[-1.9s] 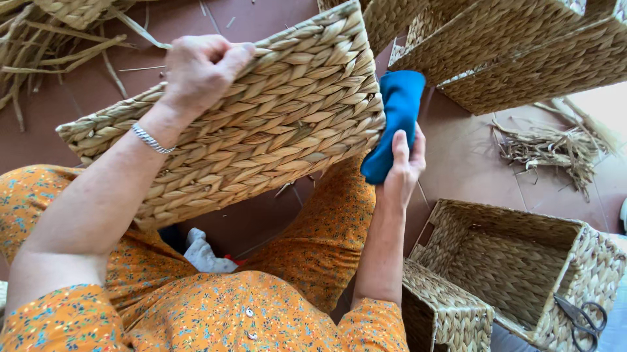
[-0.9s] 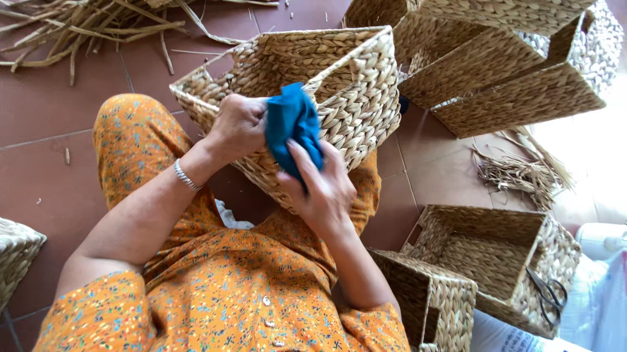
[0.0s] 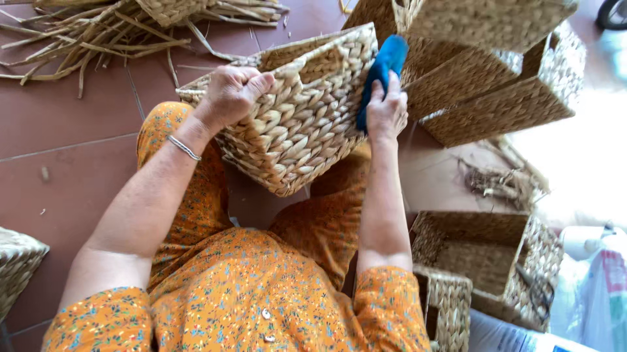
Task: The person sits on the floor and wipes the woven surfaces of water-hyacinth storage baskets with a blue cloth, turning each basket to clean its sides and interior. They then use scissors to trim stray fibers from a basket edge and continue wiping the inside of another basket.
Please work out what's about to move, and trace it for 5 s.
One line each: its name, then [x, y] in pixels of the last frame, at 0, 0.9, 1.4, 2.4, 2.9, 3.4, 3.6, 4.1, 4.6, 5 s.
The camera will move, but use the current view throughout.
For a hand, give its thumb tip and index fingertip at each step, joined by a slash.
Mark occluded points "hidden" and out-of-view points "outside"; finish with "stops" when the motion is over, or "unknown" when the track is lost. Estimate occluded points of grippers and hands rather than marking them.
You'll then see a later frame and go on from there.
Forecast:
woven rectangular basket with handle slots: [289, 106] [295, 94] [287, 98] [285, 90] [297, 88] [289, 99] [295, 89] [293, 86] [282, 93] [286, 93]
blue cloth: [383, 76] [257, 108] [343, 77] [312, 71] [244, 108] [308, 87] [252, 122] [258, 103] [360, 50] [293, 30]
left hand: [267, 76]/[260, 93] [246, 69]/[236, 88] [242, 59]/[233, 84] [230, 52]/[223, 76] [235, 49]/[228, 68] [251, 61]/[243, 76] [232, 52]/[228, 58] [237, 41]/[222, 62] [240, 38]/[228, 65] [226, 38]/[212, 68]
right hand: [370, 76]/[387, 62] [275, 141]/[268, 120] [331, 103]/[336, 93] [327, 106]/[319, 86] [266, 145]/[251, 126] [302, 120]/[303, 104] [274, 162]/[266, 140] [273, 148]/[262, 123] [348, 70]/[359, 60] [300, 67]/[301, 38]

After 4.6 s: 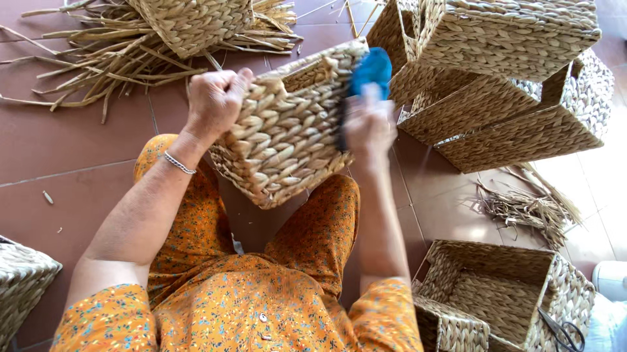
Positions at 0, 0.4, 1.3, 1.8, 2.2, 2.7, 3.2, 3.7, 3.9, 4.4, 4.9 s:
woven rectangular basket with handle slots: [289, 122] [293, 122] [291, 121] [298, 120] [289, 118] [294, 118] [299, 115] [294, 119] [300, 115] [280, 111] [205, 115]
blue cloth: [368, 80] [301, 62] [377, 84] [258, 82] [373, 63] [319, 97] [237, 146] [328, 92] [237, 145] [388, 103] [318, 125]
left hand: [250, 71]/[237, 96] [236, 71]/[222, 99] [252, 77]/[238, 96] [235, 61]/[223, 91] [239, 69]/[237, 84] [238, 73]/[230, 94] [231, 64]/[218, 92] [244, 70]/[234, 88] [235, 69]/[230, 86] [216, 65]/[212, 85] [196, 47]/[199, 39]
right hand: [356, 99]/[368, 90] [308, 97]/[309, 70] [366, 91]/[386, 75] [259, 122]/[262, 92] [360, 73]/[380, 56] [322, 130]/[326, 108] [251, 187]/[245, 162] [316, 126]/[325, 113] [249, 185]/[246, 157] [397, 95]/[396, 87] [322, 128]/[318, 116]

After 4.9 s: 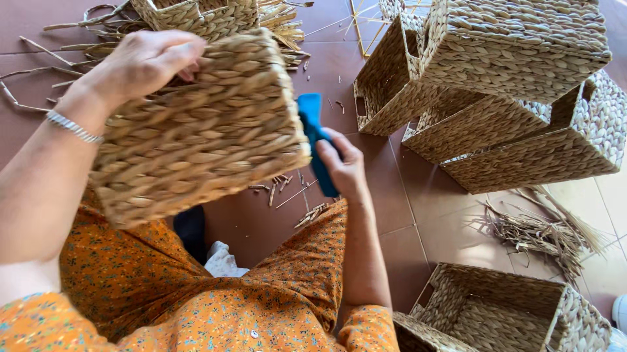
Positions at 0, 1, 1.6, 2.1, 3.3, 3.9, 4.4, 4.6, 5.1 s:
woven rectangular basket with handle slots: [201, 127] [287, 140] [281, 149] [284, 148] [279, 150] [279, 154] [283, 154] [282, 159] [279, 143]
blue cloth: [316, 140] [338, 155] [292, 137] [202, 196] [325, 129] [366, 119] [272, 119] [371, 109] [260, 160]
left hand: [194, 61]/[199, 53] [227, 101]/[221, 116] [210, 138]/[201, 146] [209, 136]/[196, 149] [207, 127]/[204, 141] [215, 132]/[206, 144] [203, 132]/[201, 149] [216, 140]/[211, 147] [200, 119]/[193, 137]
right hand: [320, 144]/[317, 131] [338, 156]/[348, 143] [311, 160]/[298, 144] [222, 217]/[203, 200] [316, 145]/[322, 128] [354, 114]/[371, 100] [288, 138]/[280, 118] [359, 100]/[380, 83] [282, 181]/[266, 162]

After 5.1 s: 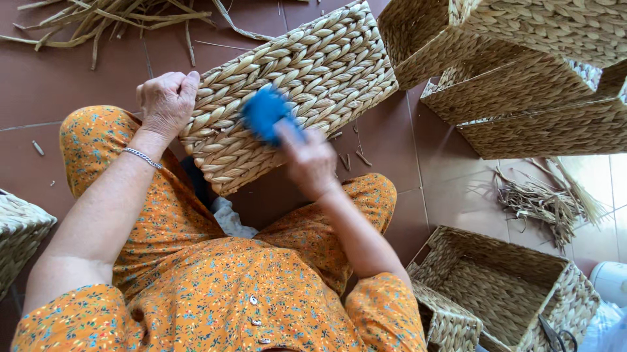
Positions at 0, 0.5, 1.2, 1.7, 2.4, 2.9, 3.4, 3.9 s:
woven rectangular basket with handle slots: [289, 96] [287, 97] [291, 99] [290, 105] [291, 111] [295, 104] [293, 104] [291, 111]
blue cloth: [269, 116] [232, 132] [308, 100] [395, 85] [394, 64] [264, 127] [239, 139] [381, 64]
left hand: [200, 63]/[192, 84] [177, 52]/[185, 67] [206, 71]/[199, 84] [209, 70]/[201, 91] [219, 84]/[208, 105] [209, 82]/[198, 101] [201, 72]/[195, 94] [216, 85]/[208, 102]
right hand: [293, 141]/[276, 118] [241, 163]/[232, 143] [305, 126]/[302, 99] [383, 79]/[407, 64] [382, 60]/[406, 40] [289, 152]/[274, 134] [259, 168]/[243, 149] [372, 71]/[396, 49]

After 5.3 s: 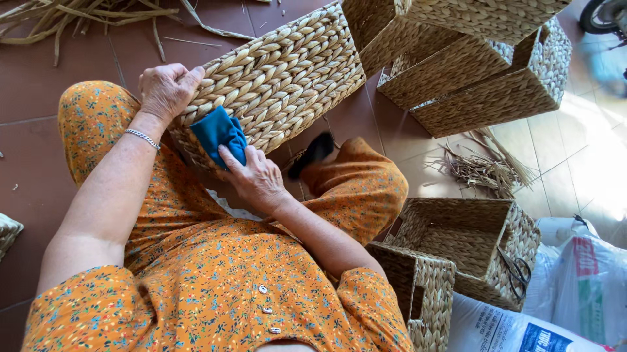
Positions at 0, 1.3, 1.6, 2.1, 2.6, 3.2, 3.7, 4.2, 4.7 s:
woven rectangular basket with handle slots: [269, 88] [264, 100] [268, 101] [266, 104] [273, 96] [260, 91] [254, 86] [243, 69] [243, 69]
blue cloth: [219, 136] [342, 55] [296, 84] [362, 66] [272, 96] [222, 139] [275, 101] [335, 49] [252, 109]
left hand: [209, 61]/[194, 75] [184, 107]/[177, 118] [196, 113]/[186, 125] [199, 118]/[185, 139] [198, 101]/[189, 109] [174, 75]/[161, 93] [175, 65]/[158, 82] [163, 39]/[144, 63] [93, 29]/[90, 24]
right hand: [226, 173]/[220, 146] [340, 75]/[352, 56] [291, 112]/[296, 90] [351, 63]/[367, 48] [289, 124]/[282, 106] [246, 164]/[238, 144] [274, 127]/[275, 106] [328, 53]/[341, 35] [260, 138]/[261, 116]

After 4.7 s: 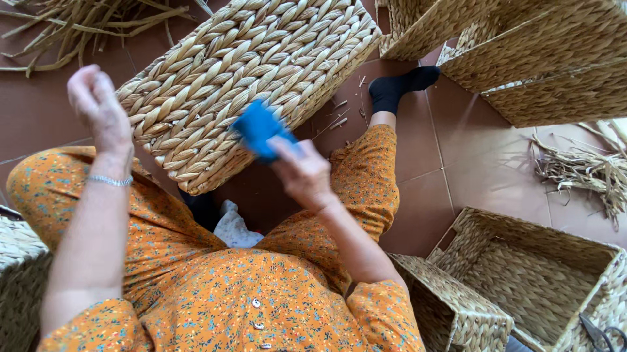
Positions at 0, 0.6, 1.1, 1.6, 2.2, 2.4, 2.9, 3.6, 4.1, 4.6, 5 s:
woven rectangular basket with handle slots: [250, 86] [241, 86] [225, 82] [250, 108] [246, 107] [249, 107] [250, 107] [261, 109] [255, 114] [256, 110] [253, 105]
blue cloth: [263, 131] [369, 63] [372, 83] [368, 93] [227, 109] [365, 109] [223, 92] [366, 111] [362, 110] [362, 109] [298, 88]
left hand: [94, 62]/[94, 54] [187, 144]/[204, 134] [139, 167]/[145, 149] [153, 127]/[150, 117] [154, 123]/[145, 97] [167, 128]/[154, 104] [184, 143]/[158, 110] [262, 77]/[258, 77] [254, 77]/[253, 75] [257, 79]/[257, 68] [180, 139]/[156, 113]
right hand: [275, 161]/[272, 141] [369, 53]/[375, 35] [380, 61]/[379, 46] [367, 80]/[375, 66] [249, 135]/[236, 110] [358, 103]/[371, 88] [238, 121]/[232, 95] [361, 111]/[376, 97] [357, 113]/[372, 100] [358, 110]/[373, 97] [285, 114]/[293, 96]

